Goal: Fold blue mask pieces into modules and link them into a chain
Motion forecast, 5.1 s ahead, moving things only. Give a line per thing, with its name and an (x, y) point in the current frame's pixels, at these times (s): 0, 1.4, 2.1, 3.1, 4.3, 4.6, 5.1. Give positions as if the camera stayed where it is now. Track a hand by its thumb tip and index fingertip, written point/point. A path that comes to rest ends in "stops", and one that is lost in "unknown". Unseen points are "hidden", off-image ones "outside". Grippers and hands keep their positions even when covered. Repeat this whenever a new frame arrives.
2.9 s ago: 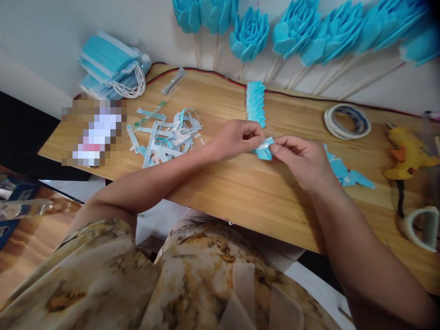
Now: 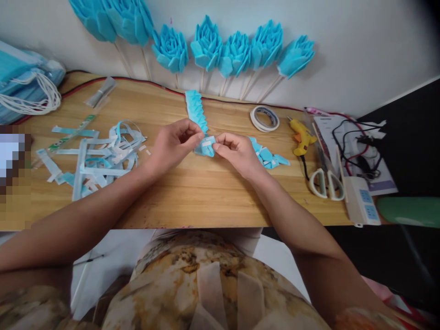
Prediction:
left hand: (208, 136)/(200, 141) (204, 146)/(205, 146) (205, 135)/(202, 141) (207, 145)/(203, 150) (211, 146)/(204, 149) (207, 145)/(204, 149) (207, 146)/(205, 150)

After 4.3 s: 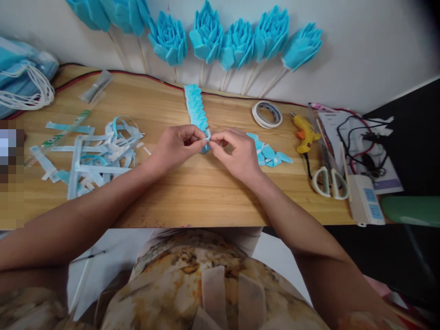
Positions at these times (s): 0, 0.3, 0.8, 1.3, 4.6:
left hand: (211, 142)/(204, 146) (207, 142)/(204, 146) (207, 142)/(205, 147) (208, 142)/(204, 146) (90, 148)/(36, 74)
right hand: (210, 143)/(209, 147) (209, 142)/(208, 148) (209, 142)/(208, 148) (210, 142)/(208, 147) (215, 136)/(210, 126)

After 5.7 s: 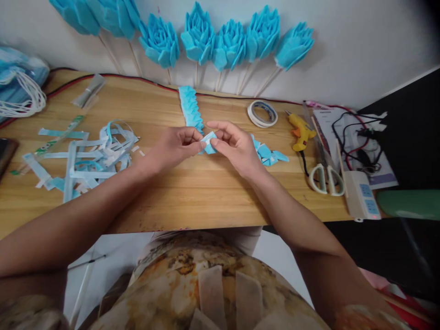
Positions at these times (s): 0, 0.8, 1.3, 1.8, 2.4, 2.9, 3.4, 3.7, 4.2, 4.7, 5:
folded blue mask module: (210, 143) (203, 139) (204, 141) (204, 141) (221, 155) (217, 146) (213, 136) (210, 130) (218, 119) (205, 177) (199, 167)
small white tape backing: (208, 138) (204, 136) (204, 136) (205, 136) (230, 108) hidden hidden hidden hidden hidden hidden
left hand: (209, 145)/(199, 150) (208, 143)/(200, 147) (210, 143)/(201, 147) (208, 144)/(202, 148) (211, 157)/(212, 162) (209, 166)/(216, 161) (209, 140)/(203, 145) (204, 137)/(200, 138) (196, 125)/(200, 126) (187, 146)/(190, 149) (188, 148)/(191, 152)
right hand: (208, 139)/(205, 125) (208, 141)/(205, 144) (210, 141)/(207, 149) (210, 142)/(206, 149) (234, 107)/(228, 117) (82, 125)/(125, 137) (122, 86)/(49, 48) (233, 103)/(228, 100) (219, 114)/(221, 121) (208, 172)/(207, 175) (203, 163)/(203, 165)

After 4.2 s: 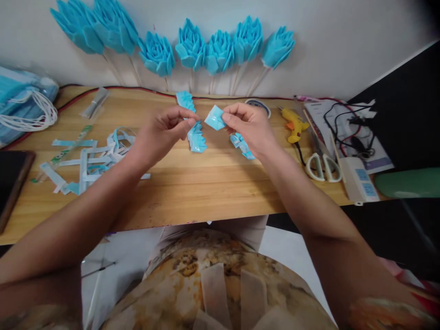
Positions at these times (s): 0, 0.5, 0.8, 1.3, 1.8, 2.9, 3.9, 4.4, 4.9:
folded blue mask module: (215, 118) (207, 169) (200, 160) (198, 149) stops
left hand: (196, 124)/(199, 125) (188, 145)/(191, 149) (190, 148)/(193, 151) (190, 146)/(194, 152) (191, 146)/(195, 150) (187, 148)/(195, 152) stops
right hand: (215, 113)/(218, 120) (209, 168)/(209, 171) (204, 160)/(205, 162) (204, 151)/(204, 155) (204, 148)/(200, 154) (206, 146)/(200, 152) (213, 146)/(201, 150) stops

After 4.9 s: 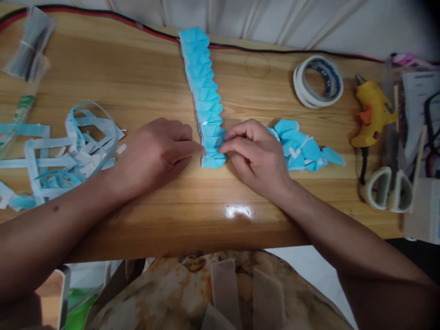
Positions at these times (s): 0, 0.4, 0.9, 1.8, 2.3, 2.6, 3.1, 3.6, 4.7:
right hand: (233, 150)/(215, 153) (230, 150)/(211, 154) (229, 148)/(214, 154) (243, 149)/(225, 153) (242, 148)/(225, 145) (241, 148)/(221, 149) (230, 148)/(209, 148) (231, 148)/(211, 150) (242, 147)/(221, 145)

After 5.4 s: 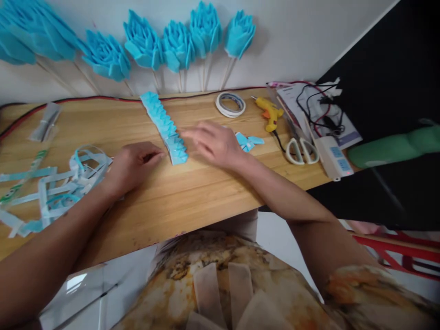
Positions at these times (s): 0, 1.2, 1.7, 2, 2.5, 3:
folded blue mask module: (179, 159) (179, 159) (179, 159) (179, 159) (179, 159) (170, 145)
chain of blue folded modules: (166, 126) (166, 126) (166, 126) (166, 126) (163, 129) (157, 116)
right hand: (197, 138)/(181, 134) (233, 126)/(223, 124) (214, 121)/(208, 120) (174, 102)/(172, 108) (159, 98)/(159, 103) (158, 82)/(156, 87)

